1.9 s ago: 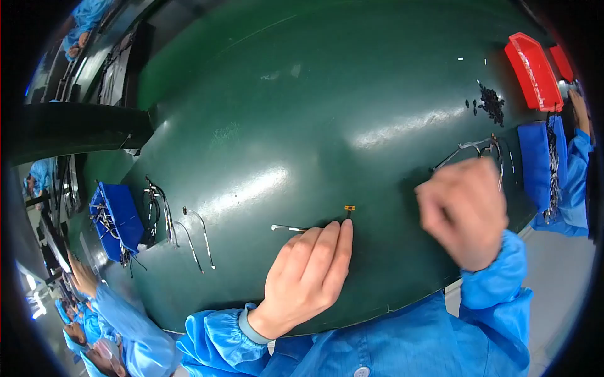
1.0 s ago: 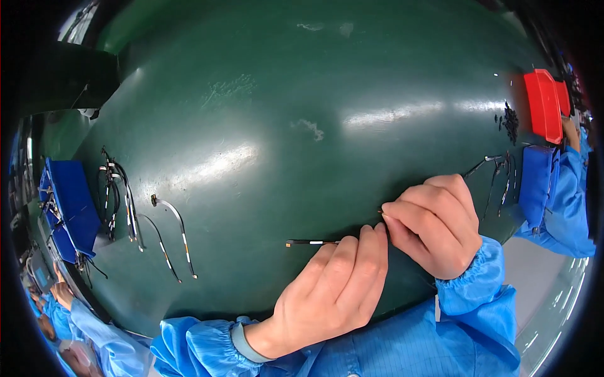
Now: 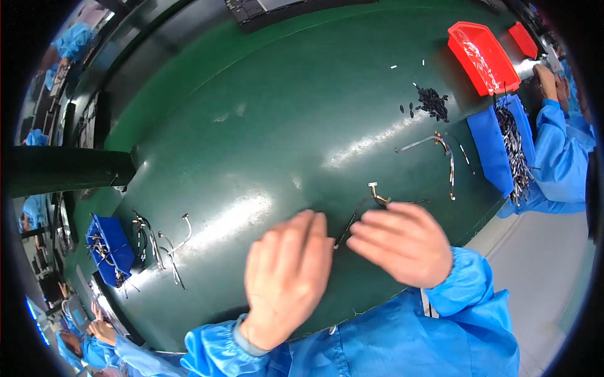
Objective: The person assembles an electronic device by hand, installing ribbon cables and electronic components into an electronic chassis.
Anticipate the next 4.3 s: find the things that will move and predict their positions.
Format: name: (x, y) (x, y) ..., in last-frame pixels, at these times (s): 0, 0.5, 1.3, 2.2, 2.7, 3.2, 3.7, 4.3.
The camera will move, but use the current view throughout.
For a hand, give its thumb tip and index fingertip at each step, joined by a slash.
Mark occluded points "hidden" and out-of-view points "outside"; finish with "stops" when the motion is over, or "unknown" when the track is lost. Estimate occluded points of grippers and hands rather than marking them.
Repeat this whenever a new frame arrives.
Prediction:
black ribbon cable with gold connector: hidden hidden (307, 236) (309, 238) (312, 234) (323, 229) (314, 236) (301, 246)
black ribbon cable with gold connector: hidden hidden (385, 197) (377, 240) stops
left hand: (319, 241)/(317, 216) (356, 217)/(367, 193) (312, 249)/(307, 229) (310, 270)/(312, 251) (313, 267)/(321, 247) (343, 266)/(319, 235) (351, 267)/(326, 237) (284, 273)/(283, 246)
right hand: (384, 242)/(366, 226) (386, 218)/(392, 200) (388, 204)/(386, 188) (410, 112)/(415, 109) (385, 174)/(380, 164) (351, 207)/(337, 194) (340, 216)/(315, 205) (317, 214)/(310, 208)

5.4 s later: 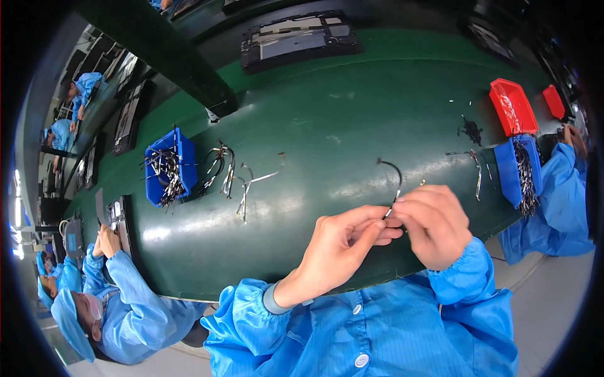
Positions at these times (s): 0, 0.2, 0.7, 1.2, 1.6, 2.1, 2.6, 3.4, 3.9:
black ribbon cable with gold connector: (397, 193) (393, 205) (372, 195) (345, 181) (319, 169) (348, 215) (333, 165) (327, 172) (332, 169)
black tablet chassis with silver panels: (297, 41) (297, 41) (297, 41) (311, 38) (357, 128) (350, 170) stops
left hand: (378, 223)/(390, 207) (381, 217)/(392, 207) (328, 51)/(335, 52) (256, 56)/(255, 60) (305, 216)/(318, 215) (339, 254)/(346, 239) (300, 241)/(295, 212) (318, 214)/(321, 206) (328, 206)/(331, 203)
right hand: (397, 210)/(402, 198) (389, 219)/(392, 201) (511, 88)/(510, 76) (335, 37)/(341, 21) (387, 65)/(362, 40) (363, 224)/(336, 210) (331, 182)/(323, 158) (336, 171)/(326, 161) (340, 159)/(334, 155)

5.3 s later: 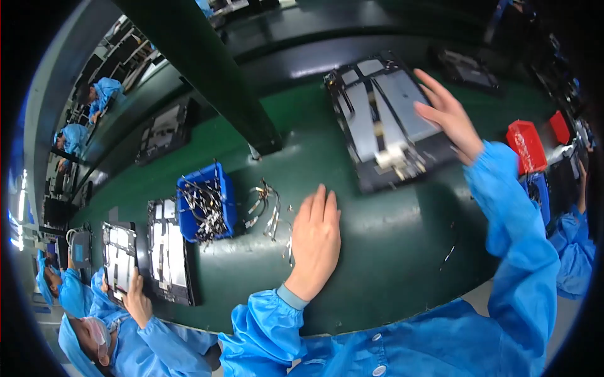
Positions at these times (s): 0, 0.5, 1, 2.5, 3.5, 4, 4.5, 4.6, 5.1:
black ribbon cable with gold connector: hidden hidden (449, 253) (399, 74) (388, 307) (393, 254) (388, 251) (389, 251) (385, 240)
black tablet chassis with silver panels: (382, 121) (344, 68) (344, 68) (344, 68) (344, 68) (344, 68) hidden hidden hidden
left hand: (332, 212)/(333, 191) (342, 194)/(335, 170) (432, 282)/(440, 262) (403, 77)/(409, 80) (381, 323)/(382, 324) (381, 308)/(373, 290) (375, 287)/(366, 268) (376, 284)/(367, 268) (408, 292)/(381, 274)
right hand: (417, 104)/(420, 72) (402, 166)/(384, 158) (448, 277)/(453, 251) (520, 131)/(516, 123) (433, 187)/(410, 153) (400, 250)/(385, 244) (391, 247)/(378, 238) (390, 247)/(378, 238) (390, 230)/(380, 223)

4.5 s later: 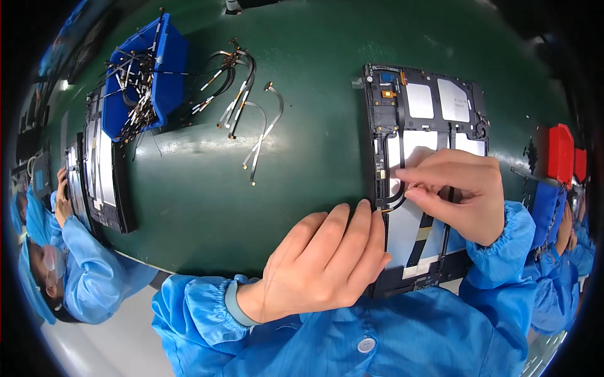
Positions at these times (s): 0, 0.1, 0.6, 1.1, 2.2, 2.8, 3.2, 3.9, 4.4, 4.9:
black ribbon cable with gold connector: (404, 194) (404, 194) (400, 175) (400, 182) (401, 184) (370, 166) (370, 166) hidden hidden hidden
black ribbon cable with gold connector: (496, 211) (496, 211) (496, 211) (496, 211) (496, 211) (496, 211) (496, 211) (496, 211) (496, 211) (472, 195)
black tablet chassis with silver panels: (427, 177) (427, 177) (427, 177) (427, 177) (427, 177) (400, 167) (421, 172) outside outside outside
left hand: (378, 246)/(372, 214) (381, 244)/(373, 214) (424, 269)/(390, 229) (422, 267)/(389, 224) (424, 262)/(394, 220) (365, 261)/(343, 211) (377, 239)/(369, 190) outside (443, 23)/(443, 5) (438, 212)/(463, 197)
right hand: (415, 191)/(402, 173) (414, 191)/(402, 171) (418, 164)/(409, 149) (414, 166)/(410, 154) (411, 157)/(407, 140) (445, 234)/(478, 180) (490, 231)/(502, 207) (521, 168)/(523, 164) (515, 154)/(520, 157) (507, 164)/(511, 159)

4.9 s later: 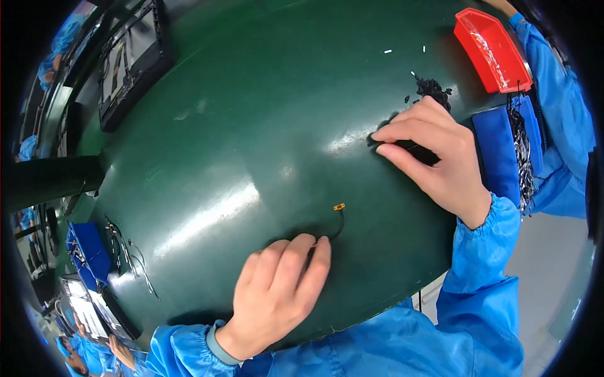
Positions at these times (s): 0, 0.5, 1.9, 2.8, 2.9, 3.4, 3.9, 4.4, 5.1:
black ribbon cable with gold connector: (408, 143) (408, 143) (408, 143) (423, 126) (418, 129) (358, 158) (278, 199) (211, 234) (221, 227)
left hand: (300, 270)/(325, 240) (339, 266)/(339, 230) (258, 278)/(241, 247) (410, 137)/(412, 127) (407, 138)/(409, 128) (432, 152)/(437, 145) (392, 159)/(391, 152) (225, 201)/(220, 192) (335, 233)/(344, 204)
right hand: (390, 145)/(391, 135) (386, 162)/(388, 147) (443, 198)/(434, 171) (451, 176)/(447, 149) (451, 178)/(447, 146) (454, 171)/(452, 140) (424, 197)/(430, 152) (400, 182)/(394, 146) (409, 111)/(402, 98)

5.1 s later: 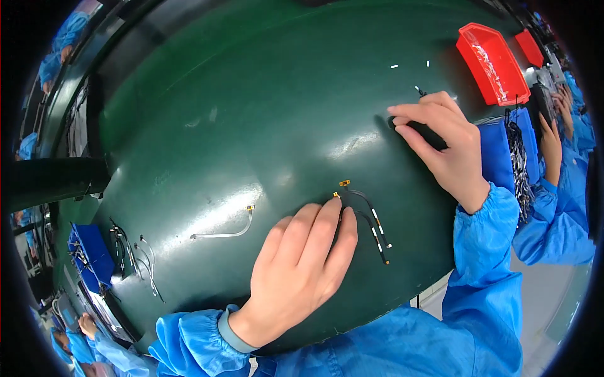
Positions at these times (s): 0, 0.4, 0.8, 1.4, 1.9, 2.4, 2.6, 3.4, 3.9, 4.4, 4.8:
black ribbon cable with gold connector: (228, 235) (228, 235) (228, 235) (228, 235) (228, 235) (228, 235) (221, 238) (229, 245) (236, 244) (235, 246) (240, 244)
black ribbon cable with gold connector: (338, 217) (313, 227) (329, 230) (332, 234) (322, 239) (328, 232) (328, 232) (328, 232) (328, 232) hidden hidden
left hand: (333, 241)/(342, 214) (354, 228)/(357, 204) (366, 245)/(357, 219) (356, 241)/(358, 229) (360, 253)/(353, 225) (302, 269)/(285, 236) (268, 272)/(256, 242) (279, 269)/(270, 243) (286, 270)/(275, 239) (289, 267)/(279, 244) (293, 265)/(282, 241)
right hand: (406, 126)/(400, 114) (405, 134)/(407, 125) (377, 184)/(376, 175) (375, 214)/(363, 189) (449, 149)/(440, 128) (427, 127)/(433, 125) (441, 128)/(435, 119) (417, 156)/(418, 143) (304, 212)/(299, 203) (281, 211)/(265, 201) (302, 219)/(272, 204)

